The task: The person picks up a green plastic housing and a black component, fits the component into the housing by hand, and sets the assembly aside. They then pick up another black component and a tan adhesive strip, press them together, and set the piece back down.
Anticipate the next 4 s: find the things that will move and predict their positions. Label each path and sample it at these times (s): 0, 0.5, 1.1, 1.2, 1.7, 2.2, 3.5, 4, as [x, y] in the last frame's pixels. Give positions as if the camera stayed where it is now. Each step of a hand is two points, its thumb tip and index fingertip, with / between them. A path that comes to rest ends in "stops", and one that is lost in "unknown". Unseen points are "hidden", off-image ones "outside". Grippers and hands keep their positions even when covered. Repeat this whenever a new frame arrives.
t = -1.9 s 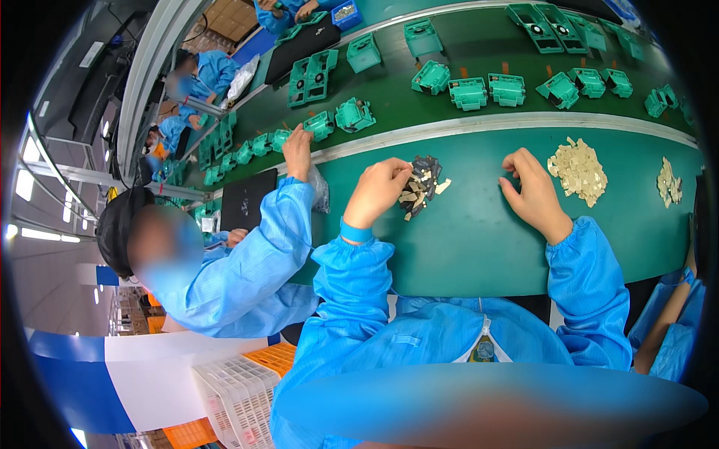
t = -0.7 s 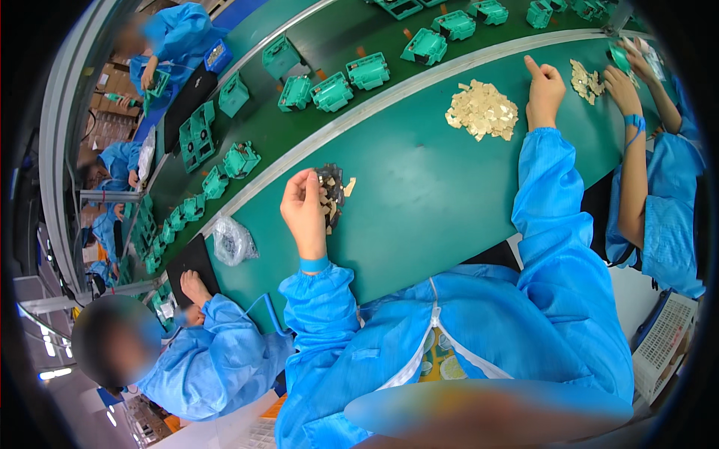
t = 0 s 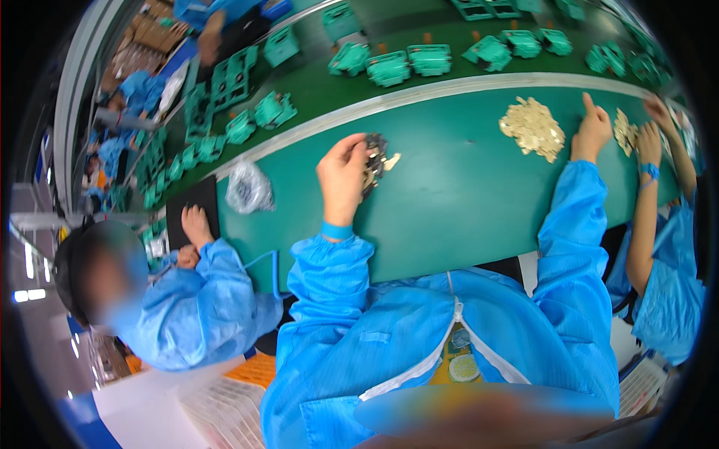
flat black component: hidden hidden [369, 127] [376, 125] [476, 95] [491, 101] [494, 117] [499, 120]
left hand: [364, 144]/[366, 136] [367, 144]/[365, 137] [361, 132]/[361, 120] [368, 131]/[368, 119] [466, 104]/[466, 92] [474, 109]/[476, 98] [490, 121]/[490, 118] [495, 122]/[497, 118]
right hand: [587, 95]/[591, 109] [464, 111]/[472, 105] [391, 156]/[385, 147] [399, 156]/[393, 144] [477, 106]/[472, 104] [501, 105]/[496, 106] [498, 119]/[495, 122] [504, 120]/[501, 123]

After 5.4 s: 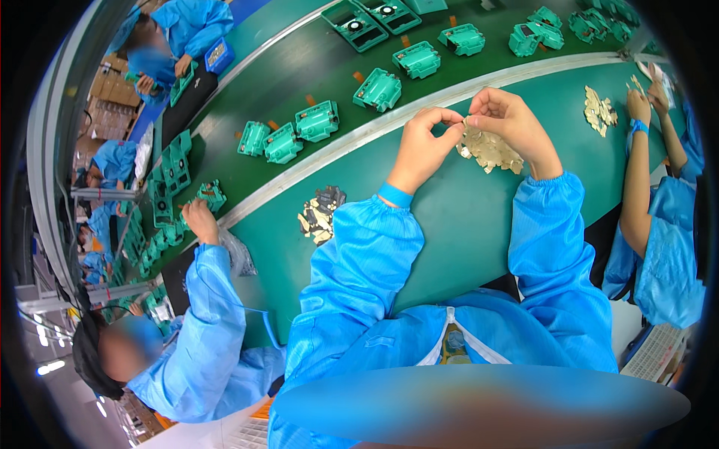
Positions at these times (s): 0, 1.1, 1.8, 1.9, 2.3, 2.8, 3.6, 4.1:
green plastic housing: [524, 40] [524, 40] [524, 40] [524, 40] [524, 40] [520, 45] [450, 224] [463, 208]
flat black component: [464, 120] [470, 119] [472, 108] [476, 107] [486, 110] [518, 16] [457, 153] [477, 163]
left hand: [460, 127]/[459, 120] [467, 127]/[466, 125] [468, 117]/[465, 114] [472, 118]/[467, 111] [481, 121]/[478, 112] [494, 222]/[495, 211] [447, 250]/[443, 226] [447, 252]/[444, 226]
right hand: [468, 123]/[470, 116] [477, 121]/[476, 118] [505, 109]/[504, 105] [503, 106]/[504, 106] [488, 106]/[494, 119] [506, 41]/[523, 15] [468, 195]/[466, 160] [486, 210]/[483, 173]

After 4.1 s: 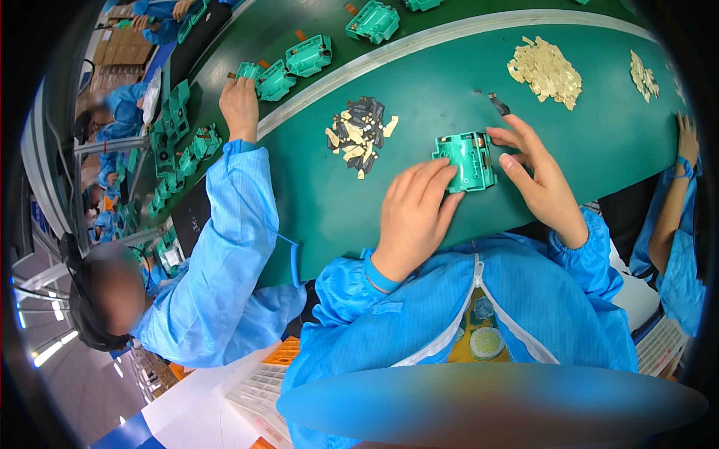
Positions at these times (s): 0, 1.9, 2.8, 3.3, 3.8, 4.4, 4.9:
green plastic housing: [464, 162] [468, 169] [470, 169] [469, 170] [469, 174] [470, 176] [456, 184]
flat black component: [498, 103] [507, 179] [503, 179] [501, 180] [498, 180] [493, 180] [479, 197]
left hand: [456, 200]/[453, 171] [477, 196]/[476, 155] [477, 194]/[474, 154] [475, 192]/[473, 154] [474, 194]/[471, 155] [478, 201]/[467, 155] [464, 219]/[449, 165]
right hand: [504, 159]/[503, 116] [502, 191]/[514, 182] [496, 189]/[510, 185] [496, 191]/[510, 186] [494, 189]/[507, 186] [500, 178]/[507, 181] [486, 194]/[487, 201]

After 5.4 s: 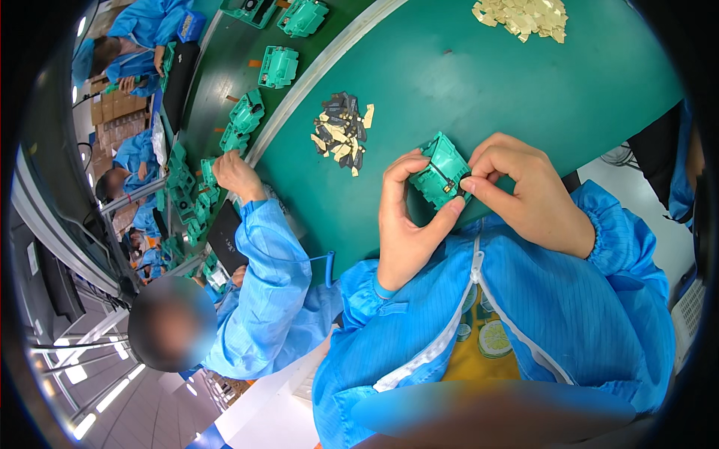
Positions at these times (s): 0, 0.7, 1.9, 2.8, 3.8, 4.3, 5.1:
green plastic housing: [439, 172] [439, 177] [438, 180] [472, 165] stops
flat black component: [463, 185] [456, 194] [452, 199] hidden hidden hidden hidden
left hand: [458, 203]/[424, 159] [450, 210]/[422, 168] [450, 214]/[419, 177] [482, 166]/[464, 134] [485, 174]/[474, 147] stops
right hand: [470, 185]/[483, 184] [464, 196]/[482, 197] [461, 202]/[479, 198] [510, 141]/[505, 138] [507, 170]/[508, 166] stops

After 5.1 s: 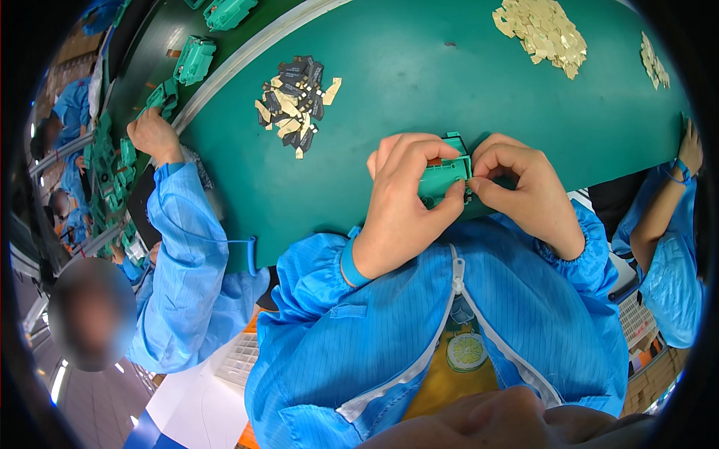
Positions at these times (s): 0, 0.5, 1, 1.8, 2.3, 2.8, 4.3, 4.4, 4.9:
green plastic housing: [446, 172] [446, 172] [446, 169] [439, 184] [440, 200] [409, 197] outside stops
black component with tan backing: [331, 91] [331, 91] [331, 91] [331, 91] [331, 91] [331, 91] hidden hidden [355, 106]
left hand: [448, 184]/[450, 154] [447, 184]/[448, 154] [449, 185]/[449, 155] [451, 174]/[445, 146] [451, 169]/[445, 138] [395, 177]/[391, 122] [354, 103]/[345, 100] [352, 105]/[344, 104] [349, 109]/[341, 103]
right hand: [476, 184]/[479, 183] [475, 184]/[480, 184] [475, 185]/[479, 184] [475, 173]/[475, 172] [472, 187]/[478, 178] [456, 155]/[456, 115] [457, 37]/[454, 33] [457, 40]/[455, 37] [461, 48]/[458, 46]

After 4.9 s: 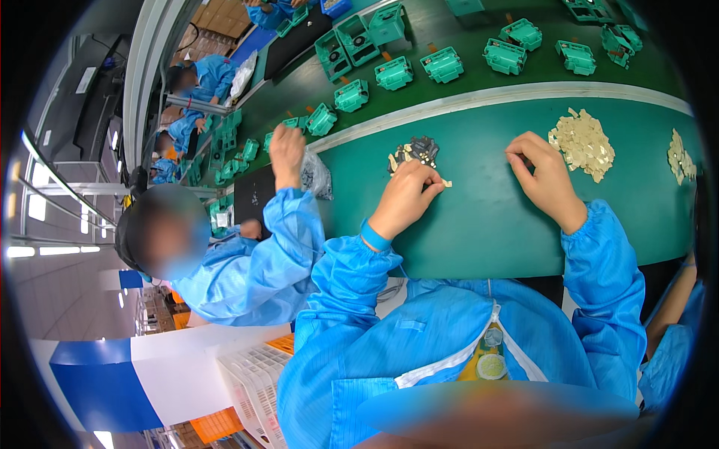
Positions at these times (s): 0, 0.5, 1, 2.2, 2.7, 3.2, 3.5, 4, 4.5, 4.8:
black component with tan backing: [444, 183] [447, 185] [478, 162] [562, 127] [564, 119] [586, 116] [582, 120] [586, 122] [590, 123] [593, 124]
left hand: [439, 183]/[435, 178] [442, 189]/[438, 183] [468, 172]/[462, 166] [558, 132]/[557, 127] [560, 128]/[557, 124] [579, 125]/[578, 115] [576, 129]/[572, 125] [581, 127]/[581, 122] [586, 129]/[586, 125] [589, 130]/[590, 125]
right hand: [514, 157]/[513, 155] [517, 157]/[516, 156] [514, 156]/[513, 154] [569, 129]/[569, 129] [598, 124]/[597, 123] [595, 120]/[591, 116] [586, 125]/[588, 120] [589, 128]/[591, 126] [596, 132]/[597, 128] [599, 131]/[600, 128]

